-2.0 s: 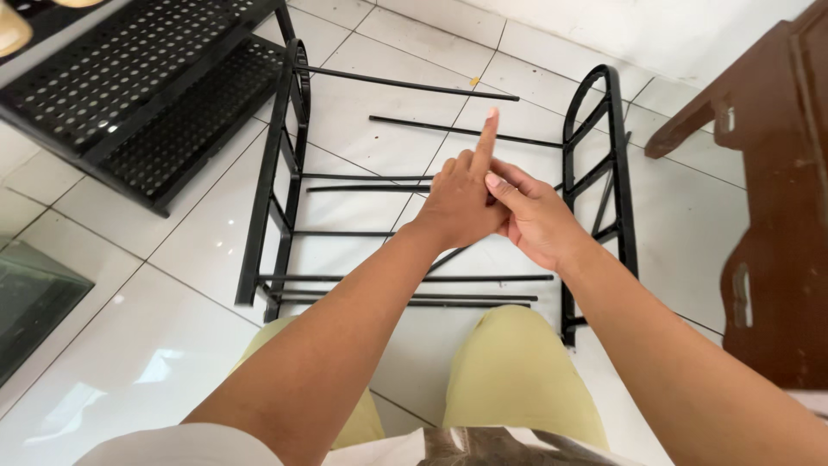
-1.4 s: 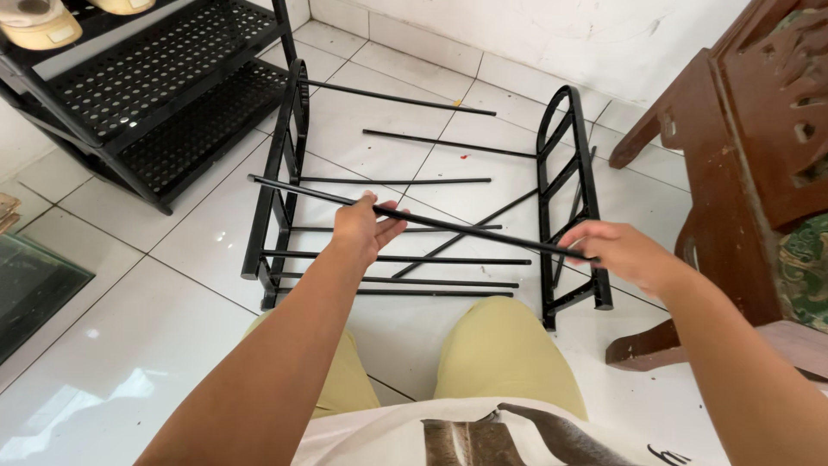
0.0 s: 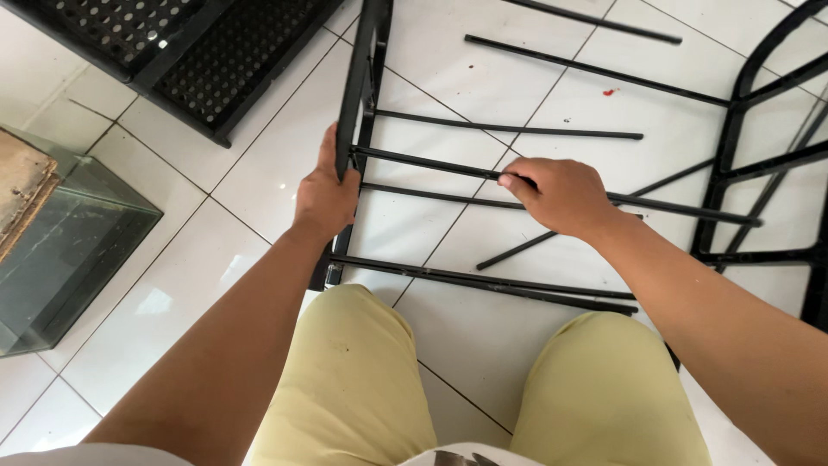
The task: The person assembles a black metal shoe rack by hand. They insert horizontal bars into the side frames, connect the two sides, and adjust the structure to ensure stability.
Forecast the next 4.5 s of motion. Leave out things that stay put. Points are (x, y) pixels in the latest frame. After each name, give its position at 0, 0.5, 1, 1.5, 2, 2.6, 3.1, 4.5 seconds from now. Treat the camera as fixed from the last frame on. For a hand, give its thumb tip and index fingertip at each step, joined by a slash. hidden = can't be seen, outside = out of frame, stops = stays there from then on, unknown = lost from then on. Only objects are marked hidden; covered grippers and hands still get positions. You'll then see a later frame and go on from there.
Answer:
black arched side frame with attached rods: (360, 97) (350, 105) (361, 112) (362, 112) (359, 124) (328, 137) stops
thin black metal rod: (556, 188) (473, 167) stops
thin black metal rod: (602, 210) (602, 210) (602, 210) (602, 210) (589, 212) (609, 187) (512, 150) (497, 111)
left hand: (349, 175)/(326, 122) (344, 180)/(319, 124) (349, 187)/(326, 135) (361, 109)/(338, 68) (355, 112)/(335, 71) (328, 123)/(311, 81) (326, 135)/(309, 103) (329, 114)/(313, 69)
right hand: (503, 179)/(509, 183) (476, 173)/(506, 193) (564, 184)/(554, 182) (564, 158)/(566, 136) (599, 242)/(585, 226) (612, 205)/(606, 193) (502, 165)/(516, 170) (474, 141)/(485, 151)

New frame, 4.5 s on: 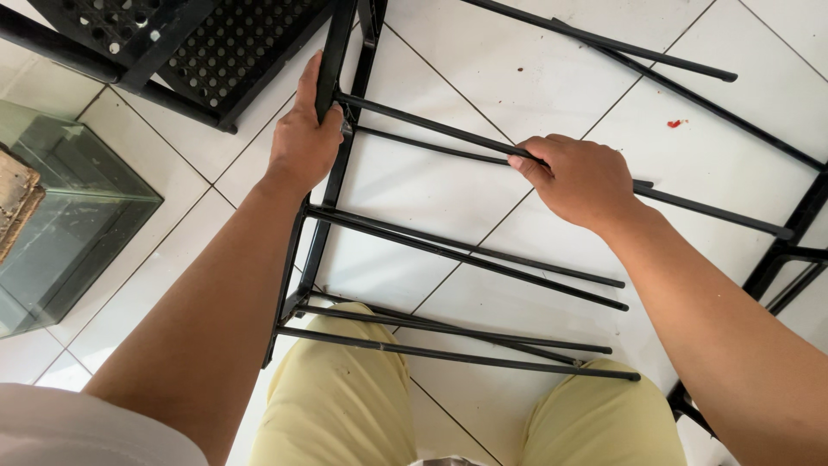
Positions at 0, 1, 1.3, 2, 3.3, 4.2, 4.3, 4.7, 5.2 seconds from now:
black arched side frame with attached rods: (330, 136) (327, 131) (331, 133) (328, 128) (331, 122) (233, 107) (220, 110) (192, 56) (196, 48)
thin black metal rod: (472, 259) (472, 259) (472, 259) (472, 259) (472, 259) (534, 286) (535, 319) (508, 377) outside
thin black metal rod: (563, 164) (533, 161) (528, 166) (521, 167) (520, 141) (676, 287) (655, 347) outside outside
thin black metal rod: (498, 160) (498, 160) (498, 160) (498, 160) (498, 160) (826, 94) (826, 158) (812, 216) outside
left hand: (335, 113)/(314, 52) (354, 99)/(317, 58) (355, 97)/(321, 52) (347, 97)/(321, 53) (333, 79)/(331, 101) (277, 197)/(265, 149) (260, 212)/(253, 166) (248, 197)/(233, 162) (314, 226)/(214, 217)
right hand: (514, 159)/(525, 167) (510, 151)/(517, 182) (513, 162)/(519, 194) (502, 151)/(517, 190) (484, 130)/(475, 145) (587, 240)/(557, 209) (577, 283)/(545, 249) (782, 428)/(797, 374) outside

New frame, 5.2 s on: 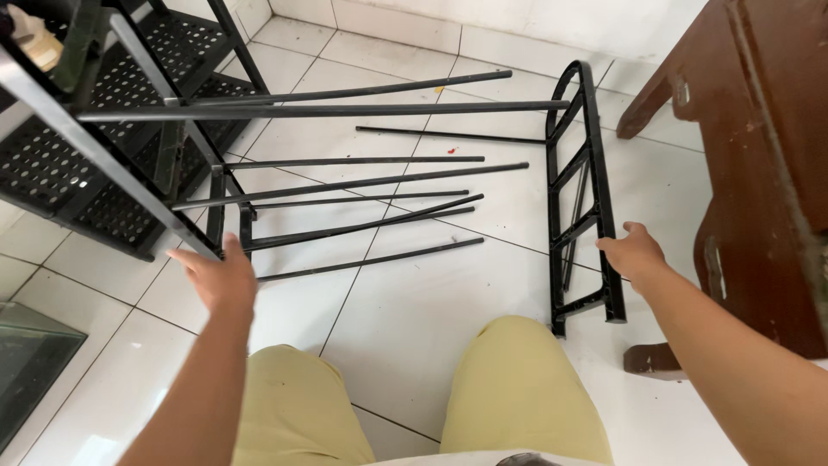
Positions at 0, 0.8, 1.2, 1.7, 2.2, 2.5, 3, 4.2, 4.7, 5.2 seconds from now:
black arched side frame with attached rods: (162, 149) (162, 149) (162, 149) (162, 149) (162, 149) (162, 149) (162, 149) (162, 149) (162, 149) (133, 124)
black arched side frame: (578, 194) (600, 138) (576, 108) (615, 88) (677, 86) (688, 121) (598, 218) (559, 262) stops
thin black metal rod: (453, 135) (319, 12) outside outside outside outside (270, 106) (535, 250) (463, 67) (373, 38)
left hand: (235, 240)/(169, 254) (543, 210)/(531, 179) (628, 153)/(597, 128) (615, 193)/(607, 160) outside outside (595, 129)/(554, 148) (523, 360)/(574, 339) outside (131, 48)/(144, 39)
right hand: (602, 245)/(629, 228) (611, 175)/(616, 181) (587, 192)/(586, 198) (689, 86)/(695, 73) (812, 49)/(812, 89) outside (624, 153)/(634, 166) (511, 265)/(493, 248) (462, 77)/(446, 70) (366, 40)/(357, 39)

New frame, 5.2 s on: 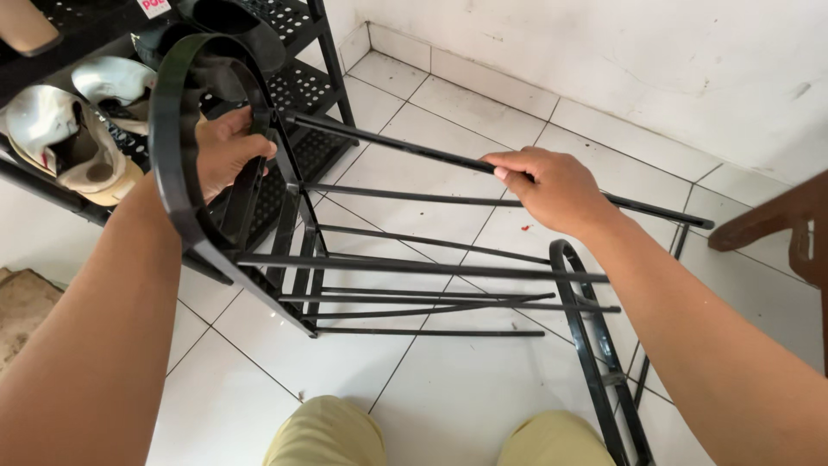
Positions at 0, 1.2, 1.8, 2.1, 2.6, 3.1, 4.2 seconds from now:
black arched side frame with attached rods: (252, 207) (225, 189) (213, 193) (213, 192) (233, 175) (236, 160) (243, 192)
black arched side frame: (598, 356) (598, 356) (598, 356) (598, 356) (620, 376) (695, 298) (649, 149)
thin black metal rod: (502, 170) (448, 126) (426, 114) (449, 111) stops
left hand: (271, 146)/(279, 128) (249, 132)/(258, 130) (240, 127)/(245, 119) (239, 120)/(253, 117) (195, 99)/(197, 96) (344, 255)/(332, 212) (270, 264)/(243, 258)
right hand: (495, 172)/(483, 162) (433, 146)/(434, 140) (411, 129)/(414, 136) (501, 97)/(499, 75) (628, 384)/(632, 376) (726, 314)/(739, 313) (682, 218)/(701, 188)

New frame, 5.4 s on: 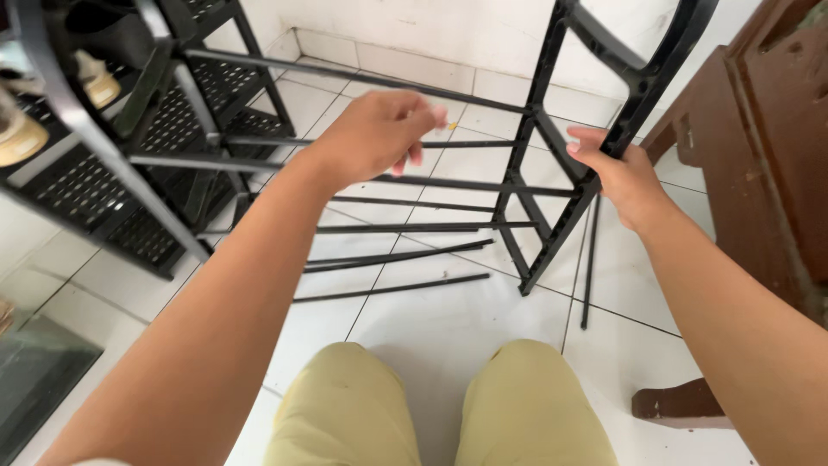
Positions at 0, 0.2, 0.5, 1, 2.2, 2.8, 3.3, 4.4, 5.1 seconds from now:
black arched side frame: (569, 142) (577, 147) (570, 115) (576, 105) (561, 85) (556, 66) (558, 59) (556, 73) (543, 109)
thin black metal rod: (356, 78) (362, 96) (335, 116) (334, 109) (330, 96) (329, 102) (322, 107) (330, 114) (330, 114)
thin black metal rod: (375, 144) (375, 144) (375, 144) (375, 144) (375, 144) (375, 144) (375, 144) (350, 165) (339, 159)
left hand: (437, 123)/(433, 140) (500, 125)/(486, 113) (489, 139)/(476, 145) (490, 107)/(473, 125) (490, 62)/(474, 88) (490, 63)/(475, 90) (488, 65)/(476, 86) (461, 160)/(464, 151) (486, 143)/(490, 150)
right hand: (573, 147)/(571, 133) (605, 122)/(595, 107) (725, 51)/(586, 77) (592, 40)/(591, 87) (555, 53)/(551, 92) (551, 45)/(550, 85) (545, 47)/(542, 88) (558, 56)/(544, 93) (511, 164)/(507, 133)

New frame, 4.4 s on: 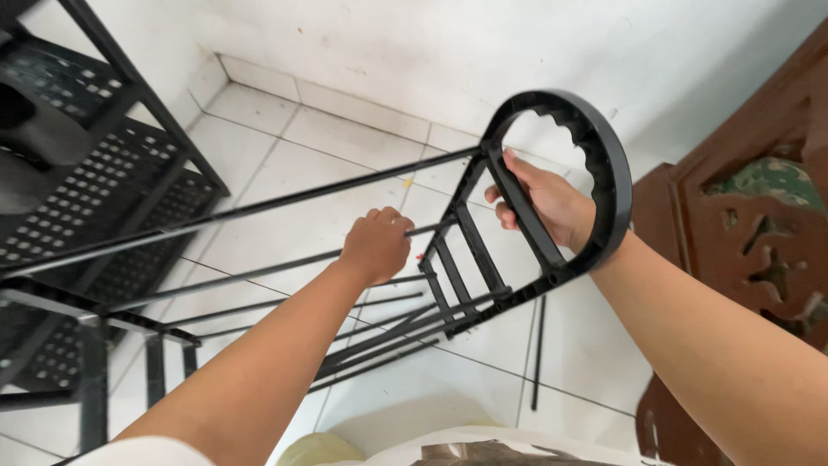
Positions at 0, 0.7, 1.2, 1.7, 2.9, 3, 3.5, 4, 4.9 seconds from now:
black arched side frame with attached rods: (93, 375) (93, 375) (93, 375) (93, 375) (93, 375) (93, 375) (93, 375) (93, 375) (21, 350)
black arched side frame: (505, 233) (486, 220) (479, 220) (483, 224) (468, 241) (486, 248) (443, 246) (443, 246) (453, 257)
thin black metal rod: (358, 360) (358, 360) (358, 360) (358, 360) (358, 360) (358, 360) (358, 360) (358, 360) (284, 371)
thin black metal rod: hidden hidden hidden hidden hidden hidden hidden (246, 339) (262, 300)
thin black metal rod: (278, 268) (265, 261) (267, 266) (269, 257) (261, 268) (233, 273) (233, 273) (233, 273) (227, 262)
left hand: (410, 241)/(414, 228) (437, 216)/(443, 219) (434, 208)/(434, 214) (437, 208)/(428, 218) (388, 223)/(376, 227) (388, 219)/(375, 213) (275, 267)/(289, 246) (199, 458)/(193, 427) (27, 355)/(26, 372)
right hand: (511, 148)/(496, 184) (464, 244)/(460, 202) (455, 239)/(450, 205) (457, 245)/(447, 206) (448, 239)/(463, 213) (477, 234)/(483, 222) (491, 353)/(500, 305) (477, 367)/(495, 317) (492, 273)/(500, 263)

